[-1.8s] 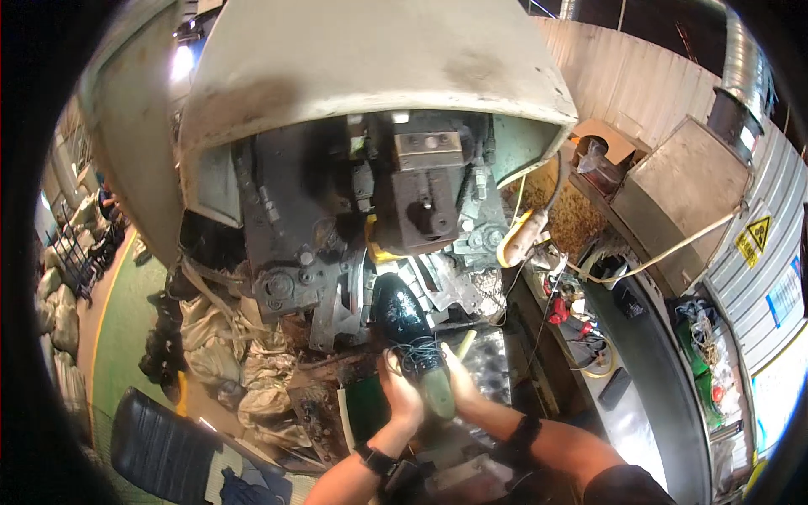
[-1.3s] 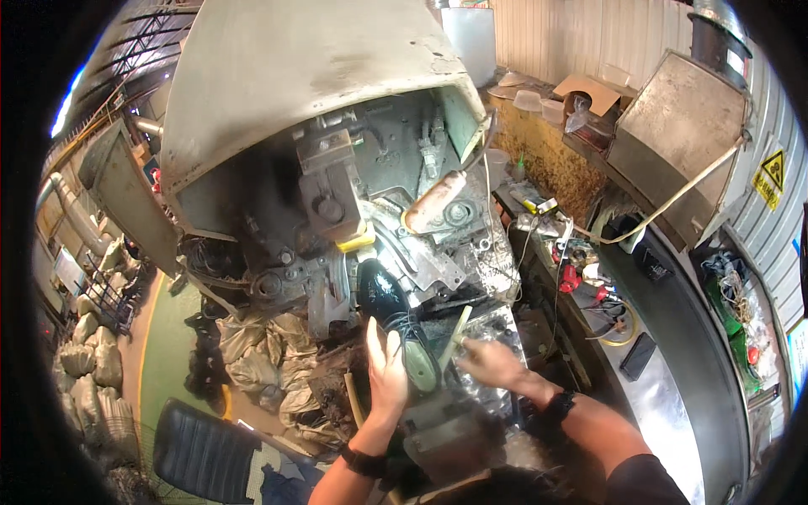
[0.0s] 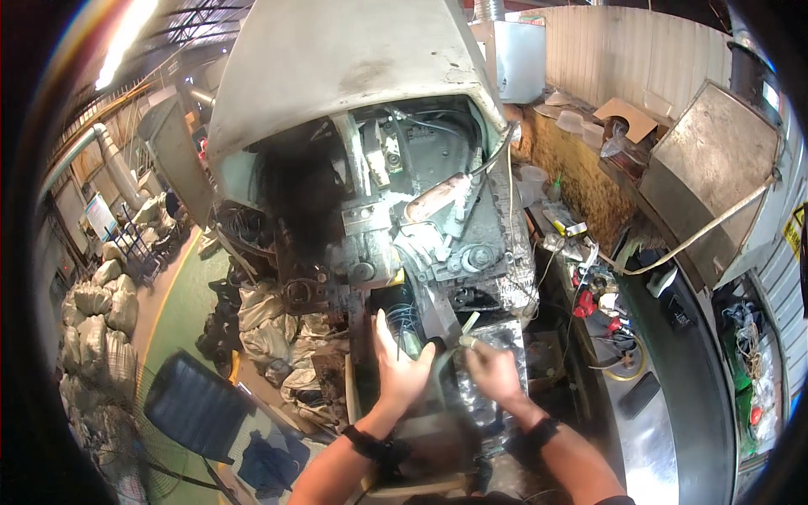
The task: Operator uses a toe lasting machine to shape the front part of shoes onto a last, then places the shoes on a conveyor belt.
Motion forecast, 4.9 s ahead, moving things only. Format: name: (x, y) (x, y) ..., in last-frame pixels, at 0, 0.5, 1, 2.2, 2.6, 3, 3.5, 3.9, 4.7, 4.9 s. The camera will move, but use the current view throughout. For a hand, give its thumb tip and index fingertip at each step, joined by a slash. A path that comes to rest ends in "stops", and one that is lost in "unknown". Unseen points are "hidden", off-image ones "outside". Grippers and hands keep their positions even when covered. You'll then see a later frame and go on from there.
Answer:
glossy black shoe on a last: (403, 323) (404, 333) (404, 333) (409, 326) (416, 320) (543, 418) (667, 501) hidden hidden hidden
left hand: (429, 348)/(379, 313) (367, 341)/(358, 329) (390, 370)/(372, 349) (394, 373)/(373, 350) (389, 359)/(371, 343) (364, 326)/(346, 302) (340, 321)/(339, 318) (562, 386)/(557, 379) (669, 352)/(684, 335) (684, 369)/(685, 367)
right hand: (470, 352)/(469, 341) (472, 352)/(469, 342) (470, 355)/(466, 343) (397, 373)/(428, 314) (408, 362)/(450, 307) (578, 443)/(585, 413) outside/(671, 504) (679, 481)/(682, 481) (657, 497)/(669, 491) (671, 475)/(675, 475)

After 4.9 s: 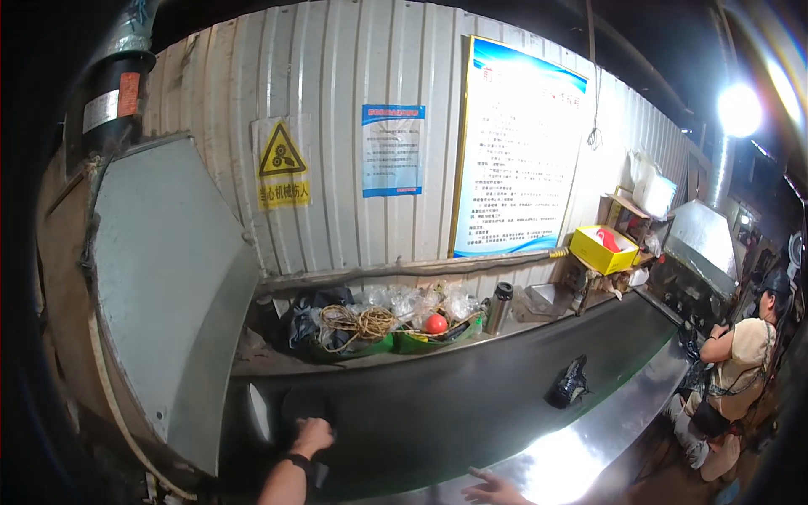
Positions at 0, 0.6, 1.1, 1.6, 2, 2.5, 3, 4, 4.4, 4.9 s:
black leather shoe upper: (306, 410) (440, 481) (461, 498) (487, 491) (484, 480) (492, 481) outside outside outside outside
green last with white insole: (259, 412) (261, 420) (306, 413) (327, 401) (319, 407) (386, 484) outside hidden hidden hidden
left hand: (334, 437)/(332, 431) (282, 449)/(251, 430) (327, 467)/(313, 450) (348, 429)/(318, 409) (342, 430)/(306, 401) (382, 492)/(383, 486) outside (441, 501)/outside outside outside
right hand: (470, 491)/(472, 469) (464, 485)/(466, 469) outside/(493, 489) (528, 503)/(522, 492) (529, 491)/(524, 481) (531, 481)/(519, 475) outside/(526, 502) outside outside outside

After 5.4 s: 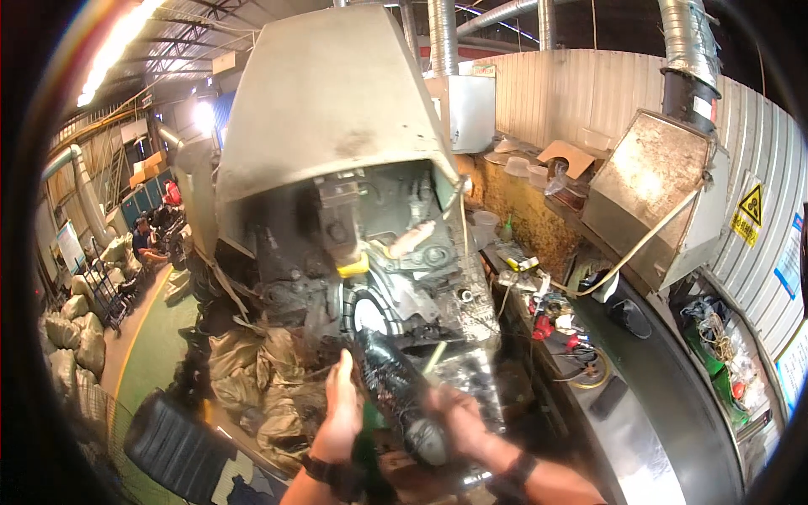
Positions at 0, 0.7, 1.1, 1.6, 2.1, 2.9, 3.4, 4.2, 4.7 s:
black leather shoe upper: (394, 383) (376, 335) (379, 341) (379, 344) (383, 348) (373, 343) (371, 333) (370, 346) (369, 347)
green last with white insole: (425, 436) (393, 380) (395, 395) (398, 398) (399, 399) (392, 394) (382, 365) (372, 369) (370, 370)
left hand: (344, 351)/(363, 358) (356, 352)/(366, 354) (357, 357)/(364, 367) (360, 361)/(369, 372) (359, 360)/(372, 361) (359, 363)/(377, 355) (407, 372)/(356, 351) (396, 373)/(346, 355) (393, 374)/(345, 355)
right hand: (432, 393)/(427, 385) (404, 349)/(395, 345) (404, 352)/(410, 347) (404, 352)/(403, 349) (409, 354)/(395, 359) (408, 350)/(391, 357) (432, 393)/(433, 382) (435, 377)/(434, 374) (434, 377)/(434, 375)

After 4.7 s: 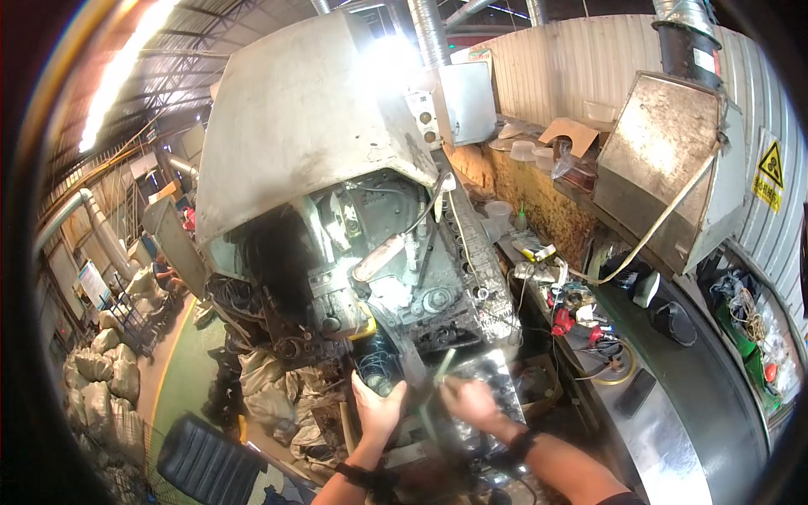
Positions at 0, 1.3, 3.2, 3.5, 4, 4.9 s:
black leather shoe upper: (376, 360) (375, 360) (558, 456) (641, 457) hidden hidden
green last with white insole: (379, 383) (382, 382) (559, 471) (644, 466) hidden hidden
black leather shoe upper: (674, 323) (674, 323) (674, 323) (674, 323) (674, 323) (665, 418)
left hand: (402, 386)/(354, 369) (405, 387)/(356, 371) (541, 417)/(559, 402) (648, 408)/(656, 406) (636, 443)/(633, 445) (707, 397)/(705, 399)
right hand: (444, 387)/(445, 384) (446, 387)/(447, 383) (607, 468)/(575, 468) (670, 475)/(653, 472) (724, 497)/(724, 496) (683, 470)/(685, 477)

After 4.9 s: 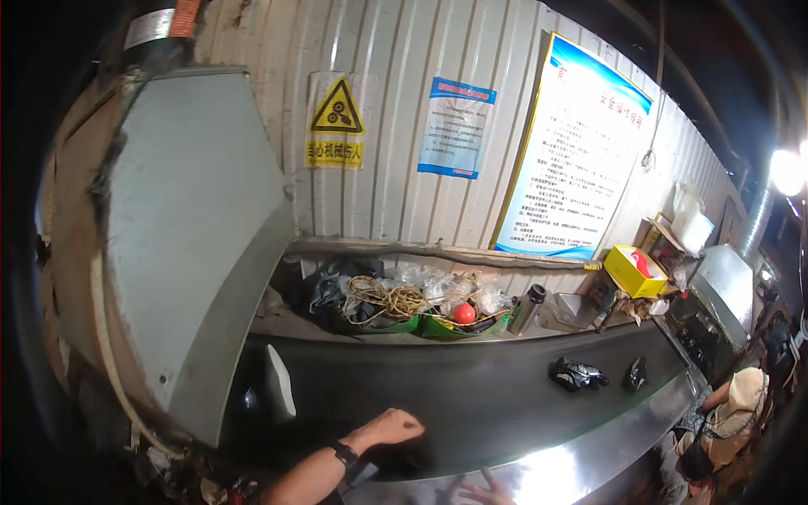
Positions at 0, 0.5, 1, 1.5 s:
black leather shoe upper: (394, 448) (430, 451) (474, 464) (502, 484)
green last with white insole: (279, 383) (280, 381) (377, 448) outside
left hand: (412, 427)/(411, 425) (294, 413)/(267, 393) (375, 485)/(388, 469) outside
right hand: (477, 491)/(486, 474) (459, 477)/(461, 477) (505, 470)/(508, 459) (546, 492)/(542, 481)

